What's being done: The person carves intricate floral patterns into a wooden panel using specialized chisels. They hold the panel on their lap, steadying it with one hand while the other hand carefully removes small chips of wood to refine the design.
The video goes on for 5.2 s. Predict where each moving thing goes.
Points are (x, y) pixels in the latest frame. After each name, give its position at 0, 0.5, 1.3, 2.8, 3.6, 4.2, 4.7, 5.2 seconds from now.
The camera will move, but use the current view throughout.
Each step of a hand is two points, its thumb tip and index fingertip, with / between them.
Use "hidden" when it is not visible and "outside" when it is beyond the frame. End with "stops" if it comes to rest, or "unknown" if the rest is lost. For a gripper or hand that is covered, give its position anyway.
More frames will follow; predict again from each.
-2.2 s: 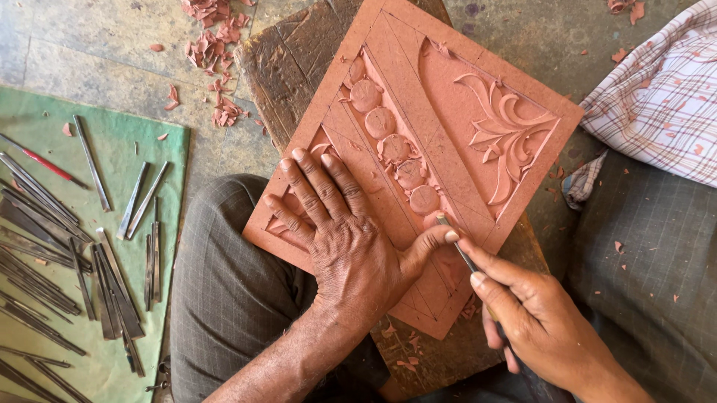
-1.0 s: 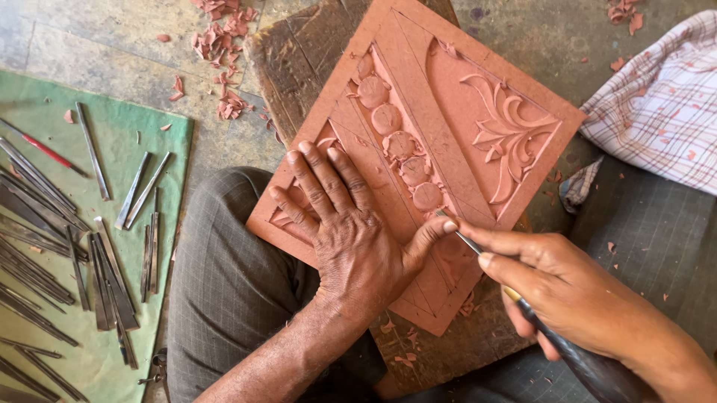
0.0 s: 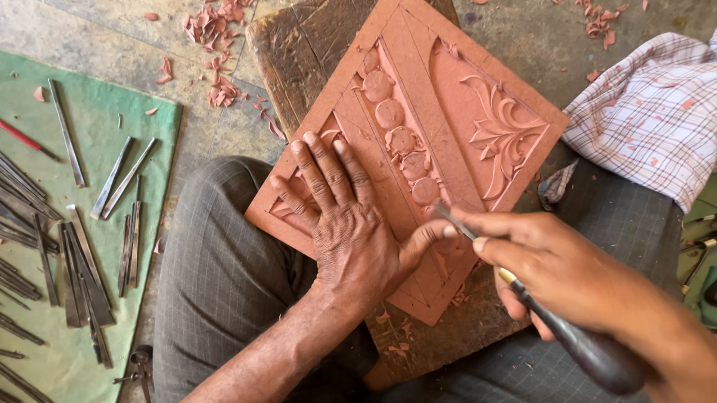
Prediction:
black-handled chisel with brass ferrule: (510, 278) (495, 299) (493, 293) (466, 305) (475, 307) (471, 316) (481, 306) (488, 298)
left hand: (451, 230)/(334, 144) (449, 230)/(336, 148) (448, 224)/(333, 146) (438, 225)/(340, 150) (433, 212)/(339, 145) (448, 233)/(330, 151) (451, 228)/(334, 150) (447, 221)/(333, 149)
right hand: (481, 240)/(463, 208) (476, 268)/(454, 230) (464, 256)/(450, 224) (447, 267)/(442, 221) (449, 258)/(442, 217) (461, 281)/(454, 239) (467, 272)/(450, 235) (474, 271)/(454, 238)

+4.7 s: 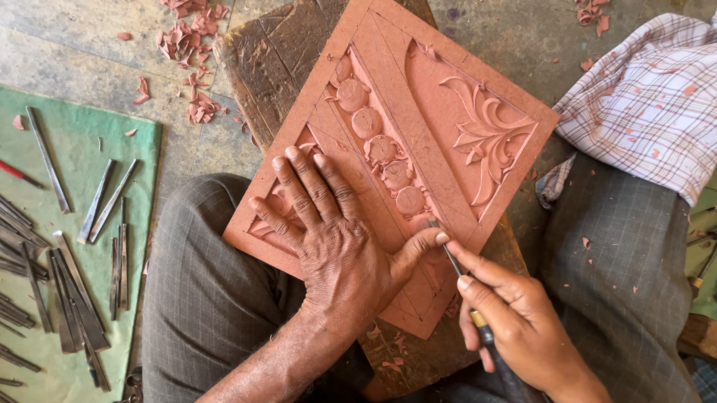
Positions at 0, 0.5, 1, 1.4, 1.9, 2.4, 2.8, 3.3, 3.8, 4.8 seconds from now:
black-handled chisel with brass ferrule: (478, 319) (487, 310) (500, 307) (502, 296) (511, 297) (524, 279) (516, 273) (510, 295) (515, 284) (531, 278)
left hand: (441, 239)/(314, 163) (437, 232)/(313, 162) (442, 238)/(314, 163) (435, 230)/(313, 163) (440, 236)/(311, 165) (438, 230)/(312, 160) (430, 225)/(309, 161) (442, 242)/(311, 162) (434, 232)/(311, 158) (424, 242)/(314, 157)
right hand: (462, 284)/(445, 243) (470, 281)/(449, 246) (478, 274)/(451, 241) (479, 265)/(449, 234) (484, 266)/(449, 234) (491, 249)/(456, 228) (479, 247)/(437, 217) (485, 267)/(449, 223) (482, 255)/(446, 221) (503, 244)/(482, 195)

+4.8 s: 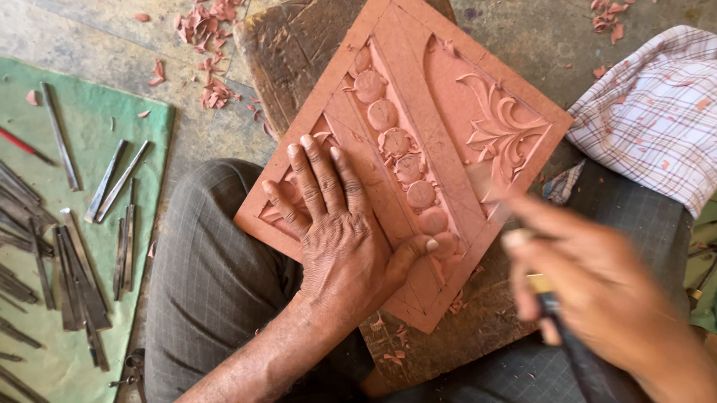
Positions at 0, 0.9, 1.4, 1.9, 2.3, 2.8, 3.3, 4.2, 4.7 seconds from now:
black-handled chisel with brass ferrule: (540, 284) (479, 317) (486, 315) (484, 313) (488, 311) (486, 304) (493, 297) (501, 290) (452, 308)
left hand: (434, 244)/(328, 152) (441, 240)/(320, 159) (442, 235)/(322, 160) (440, 235)/(323, 157) (442, 235)/(322, 156) (435, 229)/(324, 156) (435, 226)/(322, 156) (437, 233)/(323, 151) (435, 247)/(313, 162)
right hand: (513, 249)/(494, 199) (463, 285)/(444, 242) (464, 278)/(443, 233) (464, 276)/(442, 232) (469, 277)/(448, 238) (467, 271)/(441, 226) (467, 265)/(439, 220) (478, 257)/(445, 211) (445, 301)/(447, 254)

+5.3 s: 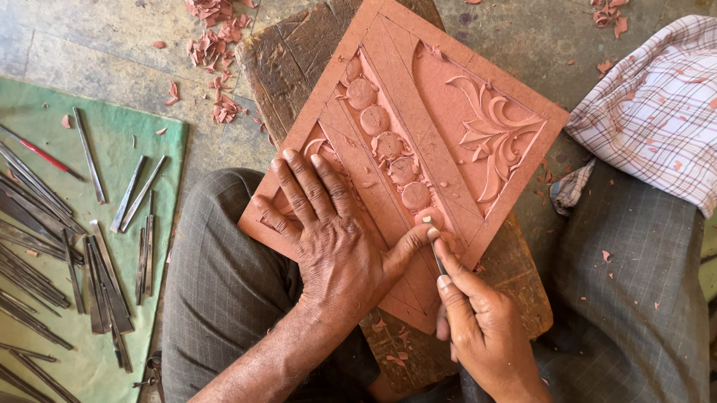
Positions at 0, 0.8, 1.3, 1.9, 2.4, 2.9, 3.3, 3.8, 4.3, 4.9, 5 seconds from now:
black-handled chisel with brass ferrule: (450, 302) (445, 299) (443, 299) (446, 300) (445, 298) (445, 308) (445, 307) (448, 307) (489, 306) (433, 358) (421, 367)
left hand: (431, 232)/(312, 162) (428, 227)/(316, 158) (427, 228)/(315, 159) (429, 231)/(312, 158) (430, 224)/(315, 151) (431, 229)/(312, 158) (426, 226)/(308, 157) (428, 226)/(309, 154) (429, 247)/(311, 161) (411, 348)/(398, 316) (402, 327)/(404, 327)
right hand: (439, 286)/(434, 238) (436, 280)/(432, 232) (431, 278)/(428, 232) (433, 280)/(430, 237) (432, 273)/(429, 229) (436, 276)/(433, 228) (439, 273)/(433, 231) (440, 270)/(434, 229) (484, 270)/(487, 219) (417, 359)/(422, 301) (400, 373)/(406, 315)

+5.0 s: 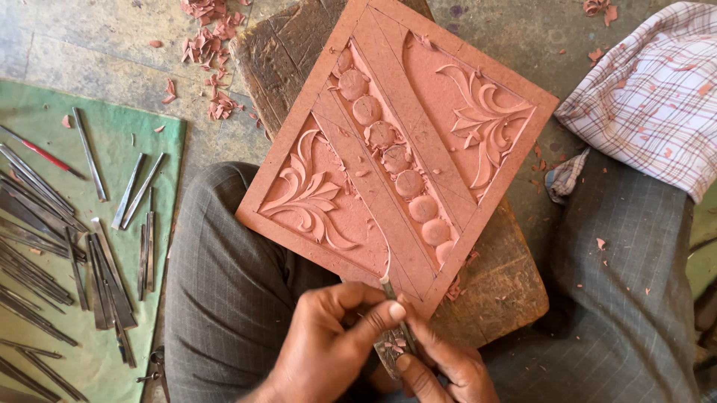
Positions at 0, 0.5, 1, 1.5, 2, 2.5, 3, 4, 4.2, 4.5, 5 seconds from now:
black-handled chisel with brass ferrule: (420, 353) (412, 359) (525, 310) (510, 318) (430, 321) (367, 138) (407, 148) (414, 164) (417, 157) (423, 162) (435, 163)
left hand: (400, 311)/(402, 311) (368, 277)/(374, 301) (404, 320)/(383, 324) (414, 321)/(398, 309) (381, 323)/(399, 288) (395, 192)/(394, 184) (428, 177)/(415, 175) (430, 183)/(428, 165) (429, 183)/(429, 161) (432, 182)/(437, 158) (438, 187)/(440, 173)
right hand: (400, 358)/(405, 301) (407, 386)/(414, 325) (524, 330)/(524, 290) (507, 341)/(508, 296) (444, 345)/(449, 309) (467, 157)/(522, 1) outside (243, 17)/(328, 71) (258, 13)/(354, 82) (254, 17)/(362, 106) outside/(400, 67)

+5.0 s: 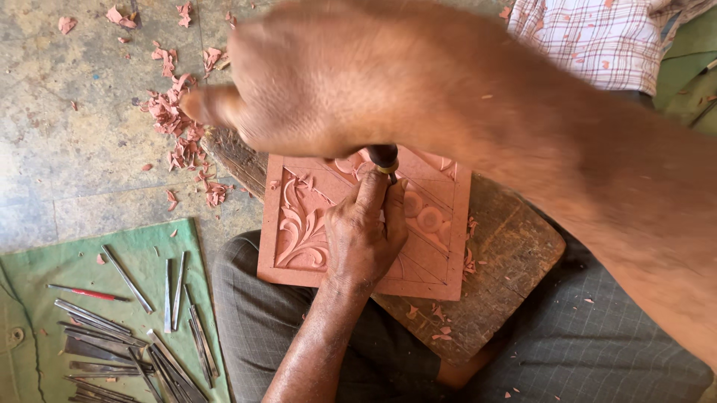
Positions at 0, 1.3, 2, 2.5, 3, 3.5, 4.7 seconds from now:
black-handled chisel with brass ferrule: (385, 165) hidden hidden hidden hidden hidden (538, 279)
left hand: (397, 181)/(393, 170) (374, 185)/(372, 189) (380, 214)/(378, 199) (395, 221)/(389, 211) (373, 227)/(381, 221) (374, 208)/(373, 213) (420, 242)/(406, 239)
right hand: (210, 101)/(305, 112) (70, 162)/(241, 163) (144, 202)/(248, 202) (158, 197)/(260, 206) (161, 192)/(289, 203) (100, 203)/(230, 215) (568, 338)/(575, 293)

